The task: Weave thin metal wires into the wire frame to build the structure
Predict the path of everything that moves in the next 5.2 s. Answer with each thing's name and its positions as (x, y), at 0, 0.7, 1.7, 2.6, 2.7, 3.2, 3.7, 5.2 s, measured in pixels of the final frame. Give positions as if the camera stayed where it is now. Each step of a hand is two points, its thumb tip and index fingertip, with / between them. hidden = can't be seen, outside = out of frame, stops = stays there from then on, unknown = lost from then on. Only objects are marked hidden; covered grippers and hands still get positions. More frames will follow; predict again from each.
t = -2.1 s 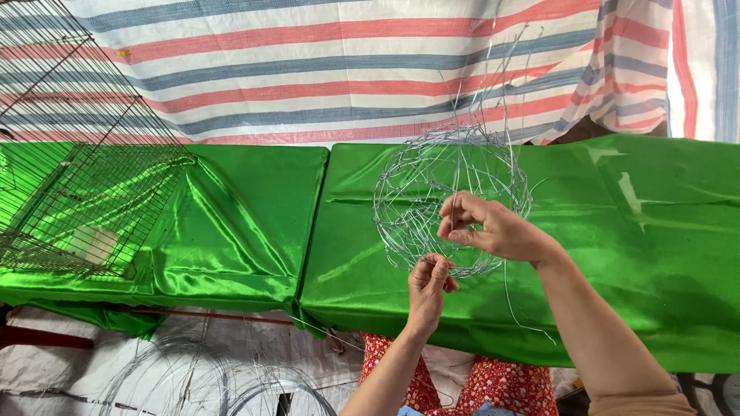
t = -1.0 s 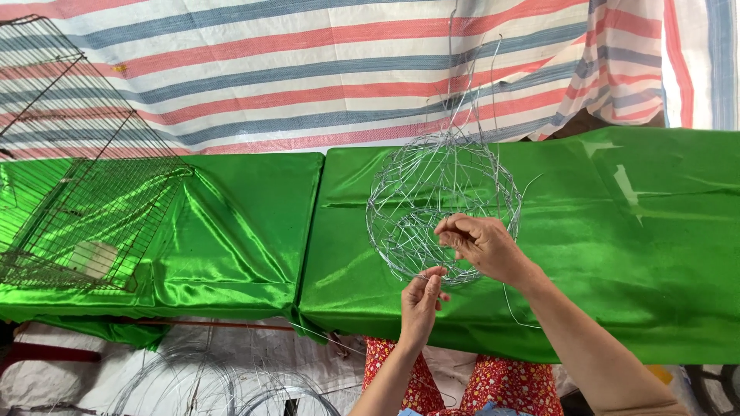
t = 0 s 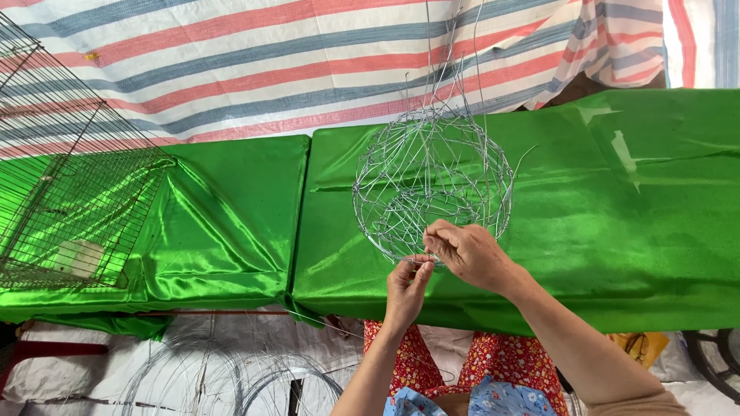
round silver wire frame: (432, 188) (434, 183) (434, 156) (431, 153) (433, 152) (431, 155) (432, 169) (432, 177)
left hand: (431, 263)/(434, 260) (419, 257)/(422, 252) (422, 223)/(417, 218) (424, 221)/(419, 207) (425, 221)/(419, 205) (429, 231)/(424, 213) (420, 215)/(421, 204) (446, 225)/(436, 239)
right hand: (426, 238)/(430, 249) (427, 222)/(436, 224) (436, 131)/(436, 133) (426, 158)/(419, 145) (429, 160)/(421, 147) (425, 164)/(422, 163) (435, 175)/(436, 188) (441, 148)/(434, 150)

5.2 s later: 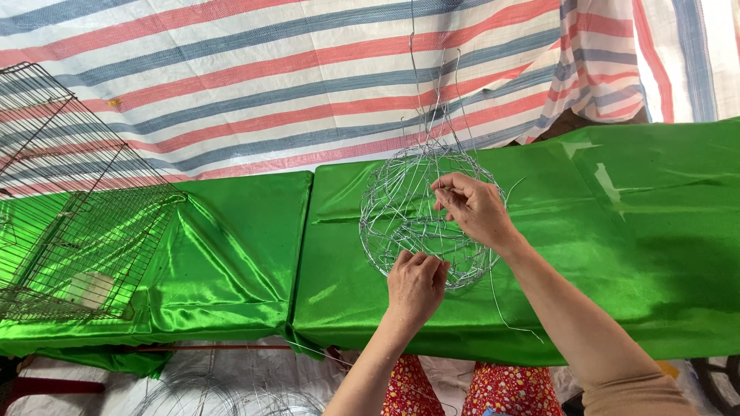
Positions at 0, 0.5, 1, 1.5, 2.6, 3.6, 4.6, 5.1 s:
round silver wire frame: (431, 217) (430, 216) (430, 219) (430, 219) (433, 213) (426, 200) (439, 201) (435, 204)
left hand: (446, 262)/(437, 276) (449, 260)/(438, 273) (444, 263)/(437, 274) (444, 264)/(439, 272) (396, 343)/(396, 339) (431, 363)/(431, 362) (434, 259)/(431, 243) (430, 259)/(434, 253)
right hand: (438, 191)/(432, 192) (452, 197)/(454, 200) (441, 191)/(445, 191) (438, 194)/(447, 191) (438, 189)/(442, 187) (427, 154)/(434, 155) (434, 160)/(434, 164) (429, 163)/(432, 168)

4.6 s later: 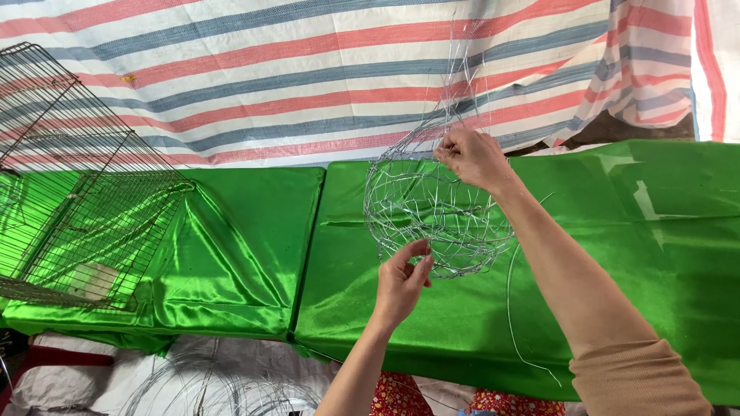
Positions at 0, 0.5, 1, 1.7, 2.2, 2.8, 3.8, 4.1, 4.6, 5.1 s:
round silver wire frame: (441, 200) (437, 202) (435, 202) (437, 200) (437, 201) (441, 185) (441, 173) stops
left hand: (430, 259)/(428, 242) (426, 259)/(431, 253) (422, 256)/(431, 248) (402, 266)/(406, 260) (400, 249)/(402, 234) (427, 203)/(415, 201) (432, 180)/(423, 185) (435, 182)/(426, 185) (433, 183)/(424, 191) (437, 189)/(424, 200)
right hand: (439, 156)/(439, 160) (433, 159)/(436, 164) (426, 154)/(436, 168) (427, 141)/(444, 160) (432, 144)/(447, 161) (445, 122)/(457, 129) (469, 242)/(465, 239) (463, 241)/(457, 233) (459, 248)/(463, 222) (481, 212)/(477, 204)

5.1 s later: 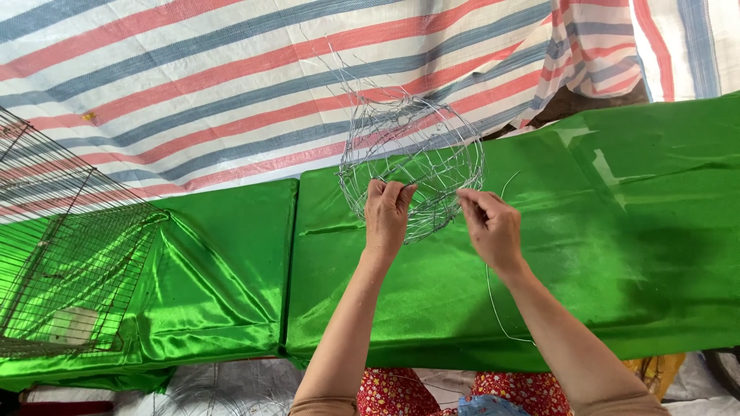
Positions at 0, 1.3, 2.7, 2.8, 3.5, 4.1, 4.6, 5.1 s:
round silver wire frame: (412, 168) (427, 188) (423, 210) (423, 211) (426, 208) (425, 213) stops
left hand: (414, 186)/(403, 199) (371, 176)/(368, 193) (431, 240)/(434, 237) (431, 241)/(434, 238) (420, 238)/(434, 242) (404, 237)/(404, 222) (428, 248)/(423, 244) (405, 218)/(397, 213)
right hand: (460, 203)/(455, 196) (454, 230)/(454, 228) (449, 222)/(449, 224) (450, 222)/(450, 224) (446, 222)/(449, 226) (460, 235)/(454, 236) (469, 243)/(464, 241) (468, 254)/(463, 252)

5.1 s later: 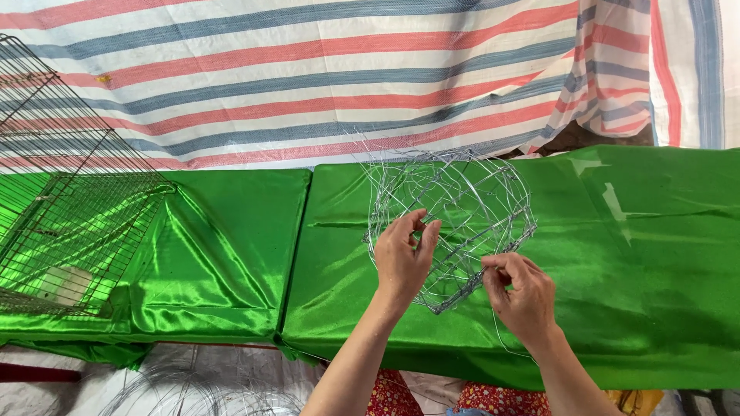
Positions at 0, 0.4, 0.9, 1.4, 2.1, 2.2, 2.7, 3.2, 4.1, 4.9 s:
round silver wire frame: (450, 224) (446, 226) (434, 228) (424, 219) (435, 222) (435, 221) (436, 222) (444, 223) (447, 211) (444, 214)
left hand: (436, 223)/(426, 217) (431, 221)/(422, 213) (433, 227)/(418, 232) (436, 240)/(434, 243) (442, 246)/(442, 243) (443, 246)/(442, 244) (440, 251)/(443, 244) (442, 259)/(444, 254) (461, 239)/(459, 235) (458, 247)/(449, 251)
right hand: (488, 268)/(484, 265) (468, 259)/(458, 250) (453, 238)/(452, 237) (446, 247)/(441, 243) (457, 255)/(455, 260) (457, 256)/(456, 260) (458, 258)/(456, 265) (458, 271)/(455, 270) (473, 252)/(462, 246) (459, 263)/(461, 245)

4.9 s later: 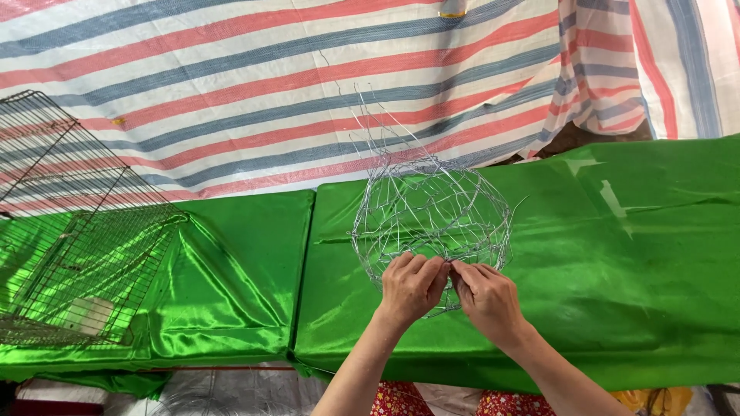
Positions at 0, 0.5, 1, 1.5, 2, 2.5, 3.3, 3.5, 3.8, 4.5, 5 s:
round silver wire frame: (432, 232) (433, 227) (433, 228) (435, 232) (435, 233) (436, 236) (439, 245) (438, 256) (432, 253) (429, 245) (430, 247)
left hand: (446, 264)/(440, 269) (444, 255)/(441, 256) (437, 254)/(434, 264) (442, 250)/(439, 248) (444, 252)/(445, 235) (441, 259)/(445, 254) (438, 226)/(427, 216) (432, 228)/(425, 227) (447, 240)/(430, 241) (455, 239)/(435, 247) (463, 262)/(444, 264)
right hand: (453, 279)/(453, 261) (458, 271)/(444, 256) (458, 270)/(452, 267) (452, 267)/(455, 273) (461, 270)/(457, 274) (460, 271)/(455, 273) (471, 260)/(477, 265) (474, 258)/(481, 262) (477, 258)/(481, 255) (477, 259)/(475, 260) (469, 261)/(469, 263)

